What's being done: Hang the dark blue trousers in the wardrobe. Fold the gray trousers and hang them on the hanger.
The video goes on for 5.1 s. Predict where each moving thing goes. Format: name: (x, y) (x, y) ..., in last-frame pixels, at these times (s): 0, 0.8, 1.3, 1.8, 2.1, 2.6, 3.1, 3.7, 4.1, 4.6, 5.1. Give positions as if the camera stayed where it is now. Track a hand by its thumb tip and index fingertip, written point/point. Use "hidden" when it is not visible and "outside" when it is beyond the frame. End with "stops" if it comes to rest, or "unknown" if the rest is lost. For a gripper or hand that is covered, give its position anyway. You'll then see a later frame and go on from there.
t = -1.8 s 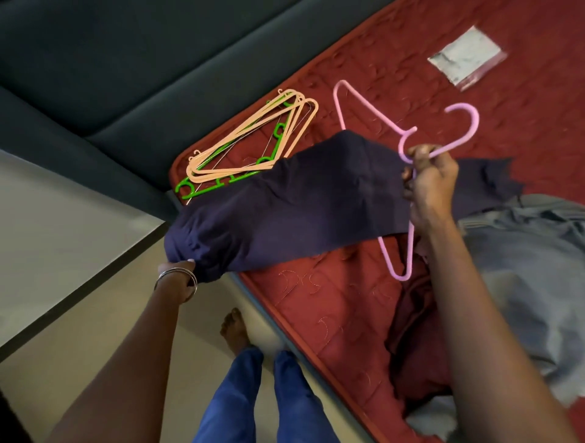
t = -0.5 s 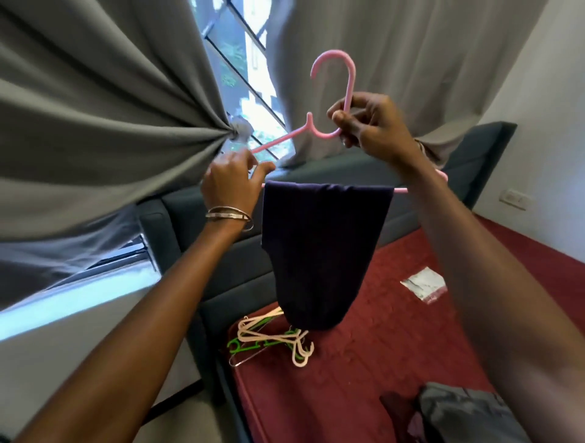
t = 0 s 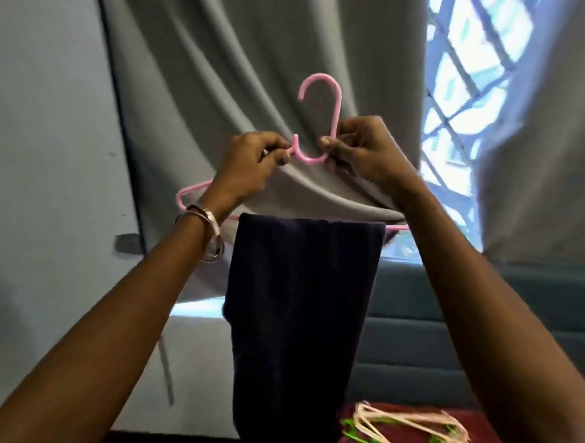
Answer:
dark blue trousers: (297, 320) outside outside hidden hidden hidden hidden hidden hidden hidden hidden
pink plastic hanger: (313, 162) outside hidden hidden hidden hidden hidden hidden hidden hidden hidden
left hand: (287, 155)/(290, 151) outside unknown
right hand: (321, 144)/(324, 157) outside outside unknown

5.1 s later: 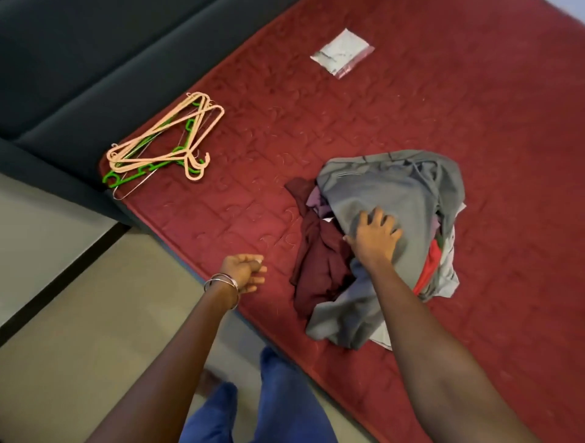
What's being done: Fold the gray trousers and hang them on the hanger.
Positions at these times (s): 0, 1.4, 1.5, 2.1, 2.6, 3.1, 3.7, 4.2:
gray trousers: (388, 215) (308, 164) (296, 157) outside (49, 2) (192, 220) (191, 309) (170, 295)
left hand: (259, 264)/(264, 260) (275, 93)/(280, 60) (283, 102)/(275, 37) (147, 111)/(154, 102) unknown
right hand: (348, 242)/(367, 222) outside/(269, 44) outside/(257, 10) unknown

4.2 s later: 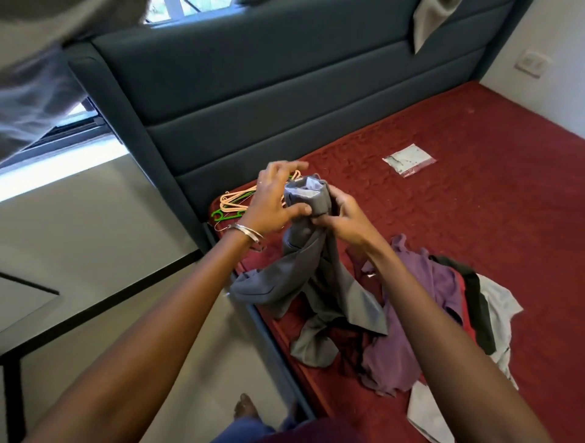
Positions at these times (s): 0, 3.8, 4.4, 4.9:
gray trousers: (309, 279) (323, 217) (323, 241) (326, 243)
left hand: (311, 207)/(306, 173) (229, 248)/(238, 250) (289, 261)/(298, 246) (291, 273)/(297, 233)
right hand: (313, 225)/(309, 188) (382, 246)/(379, 241) (377, 244)/(383, 241) (388, 231)/(389, 232)

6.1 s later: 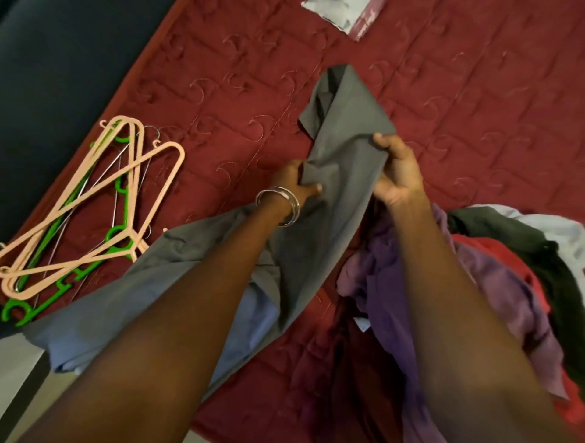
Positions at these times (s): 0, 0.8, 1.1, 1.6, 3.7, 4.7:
gray trousers: (288, 251) (305, 234) (307, 236) (303, 224) (294, 216) (259, 240)
left hand: (319, 191)/(307, 169) (304, 188)/(283, 169) (301, 170)/(295, 175) (306, 167)/(306, 151) (279, 154)/(257, 143) (105, 245)/(81, 259)
right hand: (366, 137)/(357, 134) (400, 150)/(399, 157) (382, 133)/(380, 133) (438, 63)/(455, 44) (380, 36)/(397, 25) (195, 284)/(202, 223)

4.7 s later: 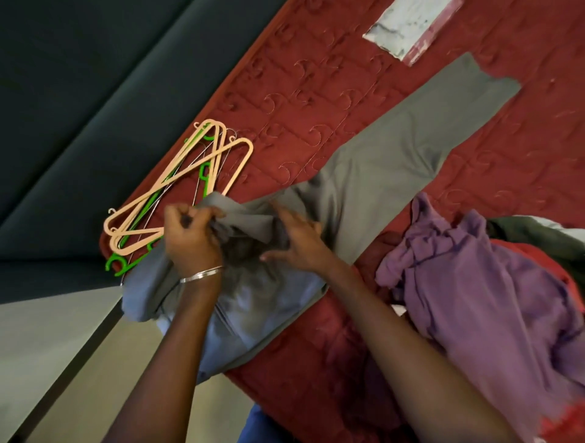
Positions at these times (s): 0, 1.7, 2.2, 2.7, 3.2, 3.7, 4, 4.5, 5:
gray trousers: (324, 215) (336, 220) (320, 226) (313, 224) (313, 224) (313, 224) (313, 224) (313, 224) (291, 238)
peach plastic hanger: (181, 192) (181, 192) (181, 192) (181, 192) (149, 190) (133, 228) (184, 328) (137, 394) (133, 417)
left hand: (215, 206)/(200, 213) (327, 173)/(316, 165) (293, 173)/(288, 176) (167, 248)/(165, 230) (138, 220)/(141, 223) (74, 230)/(86, 237) (84, 318)/(93, 312) (118, 425)/(100, 413) outside/(78, 439)
right hand: (261, 253)/(269, 206) (441, 132)/(458, 131) (418, 183)/(440, 181) (313, 237)/(313, 226) (247, 214)/(242, 211) (193, 239)/(200, 236) (183, 336)/(173, 350) outside/(167, 429) (245, 354)/(227, 328)

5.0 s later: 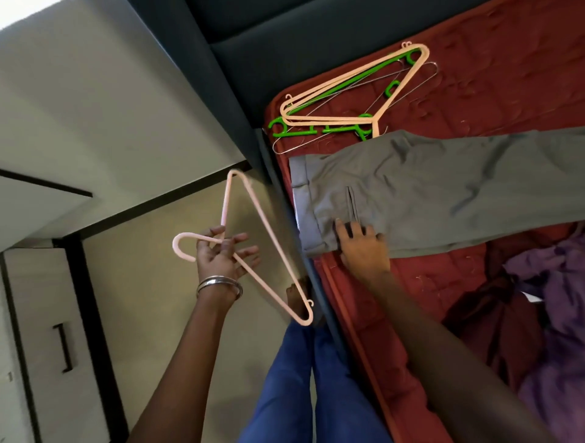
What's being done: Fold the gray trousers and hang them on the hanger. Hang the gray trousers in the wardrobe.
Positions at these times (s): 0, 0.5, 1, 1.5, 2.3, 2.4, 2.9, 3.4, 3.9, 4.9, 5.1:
gray trousers: (430, 192) (486, 188) (456, 198) (454, 199) (424, 196) (431, 186) (474, 167) (578, 59) outside hidden hidden
peach plastic hanger: (251, 247) (310, 204) (308, 216) (339, 219) (431, 193) (468, 179) outside hidden hidden hidden hidden
left hand: (228, 241)/(223, 230) (286, 216)/(275, 202) (303, 223)/(296, 210) (318, 221)/(324, 210) (327, 193)/(327, 192) (309, 187)/(310, 186) (319, 208)/(298, 218) outside unknown
right hand: (349, 259)/(347, 229) (449, 225)/(450, 205) (372, 260)/(352, 236) (334, 241)/(334, 227) (453, 189)/(446, 199) (504, 176)/(492, 190) outside unknown

